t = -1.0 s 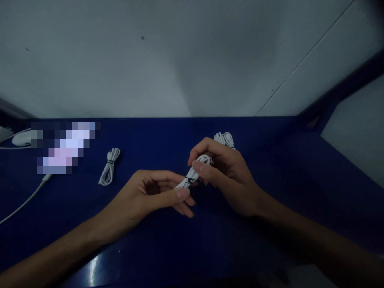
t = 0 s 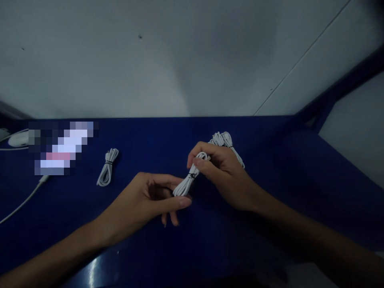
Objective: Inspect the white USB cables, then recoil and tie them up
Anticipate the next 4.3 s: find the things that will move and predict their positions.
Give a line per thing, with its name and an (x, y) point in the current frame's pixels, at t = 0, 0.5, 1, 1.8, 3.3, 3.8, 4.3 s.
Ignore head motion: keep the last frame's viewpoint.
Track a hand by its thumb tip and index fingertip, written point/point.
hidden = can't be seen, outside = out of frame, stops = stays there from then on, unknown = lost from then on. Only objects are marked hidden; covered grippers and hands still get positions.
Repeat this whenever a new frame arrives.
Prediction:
coiled white USB cable: (191, 174) (185, 166) (180, 160) (185, 167) (241, 152) stops
coiled white USB cable: (108, 167) (108, 167) (108, 167) (108, 167) (108, 167) (108, 167) (116, 164)
black twist tie: (109, 162) (109, 162) (109, 162) (109, 162) (109, 162) (109, 162) (116, 167)
left hand: (193, 206)/(198, 193) (178, 171)/(182, 166) (168, 163)/(169, 154) (180, 175)/(195, 176) (112, 233)/(120, 214) (74, 202)/(75, 188) (119, 167)/(110, 171)
right hand: (191, 160)/(190, 172) (194, 156)/(189, 164) (183, 168)/(183, 159) (184, 166)/(175, 160) (236, 145)/(236, 145) (241, 144)/(242, 146) (247, 143)/(245, 143)

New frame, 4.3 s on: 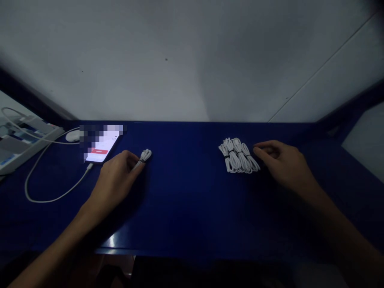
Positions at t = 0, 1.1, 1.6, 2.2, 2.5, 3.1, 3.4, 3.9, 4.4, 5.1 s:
coiled white USB cable: (143, 158) (187, 156) (189, 155) (190, 156) (194, 163) (203, 160) (196, 163) (198, 167) (201, 162) (199, 166)
black twist tie: (143, 161) (187, 160) (192, 157) (194, 156) (196, 162) (199, 164) (200, 165) hidden hidden (202, 165)
left hand: (148, 161)/(140, 163) (194, 166)/(195, 157) (195, 161)/(194, 155) (193, 158)/(197, 154) (197, 162)/(201, 161) (200, 167)/(202, 162) (202, 166)/(200, 162) (203, 170)/(202, 165) stops
right hand: (256, 149)/(255, 149) (191, 161)/(191, 165) (195, 156)/(193, 161) (197, 158)/(195, 157) (203, 162)/(199, 163) (203, 164)/(206, 174) (207, 166)/(204, 167) (210, 165)/(201, 170) (203, 163)/(206, 177) (206, 167)/(203, 170)

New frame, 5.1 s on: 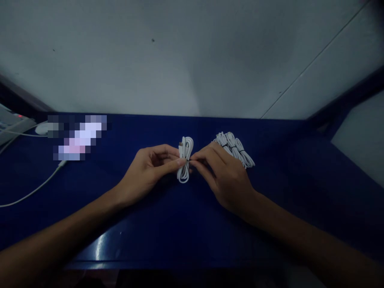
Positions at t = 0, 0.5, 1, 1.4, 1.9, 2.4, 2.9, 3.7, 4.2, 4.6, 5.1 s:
coiled white USB cable: (185, 160) (190, 155) (186, 158) (183, 157) (179, 155) (169, 153) (167, 147) (160, 145) (164, 145) (177, 151) (186, 163)
left hand: (189, 163)/(188, 159) (186, 164)/(189, 156) (188, 164)/(191, 162) (186, 160)/(193, 155) (182, 153)/(187, 155) (173, 151)/(177, 153) (175, 145)/(176, 149) (166, 134)/(177, 139) (161, 134)/(178, 138) (180, 150)/(193, 148) (190, 162)/(198, 142)
right hand: (192, 161)/(190, 164) (189, 161)/(193, 171) (190, 162)/(193, 169) (189, 161)/(193, 170) (199, 151)/(197, 159) (207, 143)/(206, 151) (204, 145)/(201, 152) (201, 157)/(203, 165) (208, 150)/(206, 154) (188, 162)/(197, 157) (191, 158)/(191, 161)

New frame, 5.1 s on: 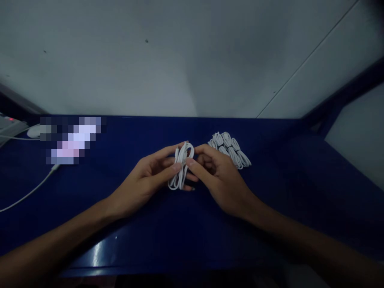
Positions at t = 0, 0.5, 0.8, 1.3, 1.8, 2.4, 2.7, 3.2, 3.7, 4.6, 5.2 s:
coiled white USB cable: (181, 165) (182, 164) (181, 166) (181, 167) (180, 168) (178, 173) (178, 171) (181, 164) (184, 169) (181, 159) (182, 162)
left hand: (185, 164)/(193, 143) (186, 180)/(188, 140) (186, 166)/(186, 147) (185, 164)/(187, 147) (184, 163)/(186, 147) (182, 167)/(184, 160) (177, 153)/(182, 153) (179, 162)/(186, 166) (180, 165)/(183, 178) (173, 154)/(170, 151) (172, 153)/(168, 154)
right hand: (186, 160)/(187, 163) (183, 165)/(190, 168) (183, 164)/(186, 165) (182, 166)/(183, 164) (181, 171)/(183, 167) (180, 173)/(184, 172) (183, 173)/(189, 167) (189, 162)/(193, 157) (191, 160)/(200, 163) (194, 146)/(192, 152) (195, 146)/(196, 153)

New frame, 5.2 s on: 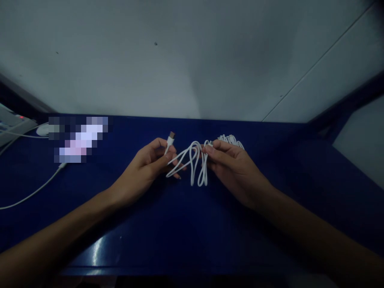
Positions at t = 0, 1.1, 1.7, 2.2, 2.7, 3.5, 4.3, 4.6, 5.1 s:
coiled white USB cable: (191, 162) (194, 167) (198, 168) (199, 168) (197, 163) (192, 161) (191, 165) stops
left hand: (181, 153)/(176, 154) (189, 159)/(198, 162) (195, 164)/(197, 170) (194, 162)/(201, 167) (195, 164)/(198, 161) (190, 155)/(192, 158) (184, 150)/(188, 160) (183, 151)/(189, 152) (190, 157)/(192, 167)
right hand: (205, 147)/(205, 154) (198, 154)/(202, 163) (201, 152)/(196, 153) (206, 149)/(195, 151) (201, 151)/(194, 160) (202, 152)/(189, 154) (198, 156)/(186, 157) (201, 154)/(189, 156) (204, 153)/(192, 158)

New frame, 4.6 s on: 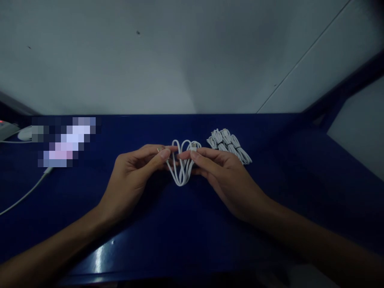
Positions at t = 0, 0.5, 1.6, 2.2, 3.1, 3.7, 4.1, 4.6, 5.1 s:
coiled white USB cable: (181, 162) (182, 165) (185, 174) (184, 173) (188, 175) stops
left hand: (170, 149)/(178, 150) (178, 155)/(182, 165) (182, 165)/(182, 158) (183, 165)/(184, 157) (183, 169)/(183, 169) stops
right hand: (189, 151)/(177, 155) (192, 150)/(180, 157) (185, 160)/(178, 171) (185, 162)/(173, 172) (186, 163)/(182, 181) stops

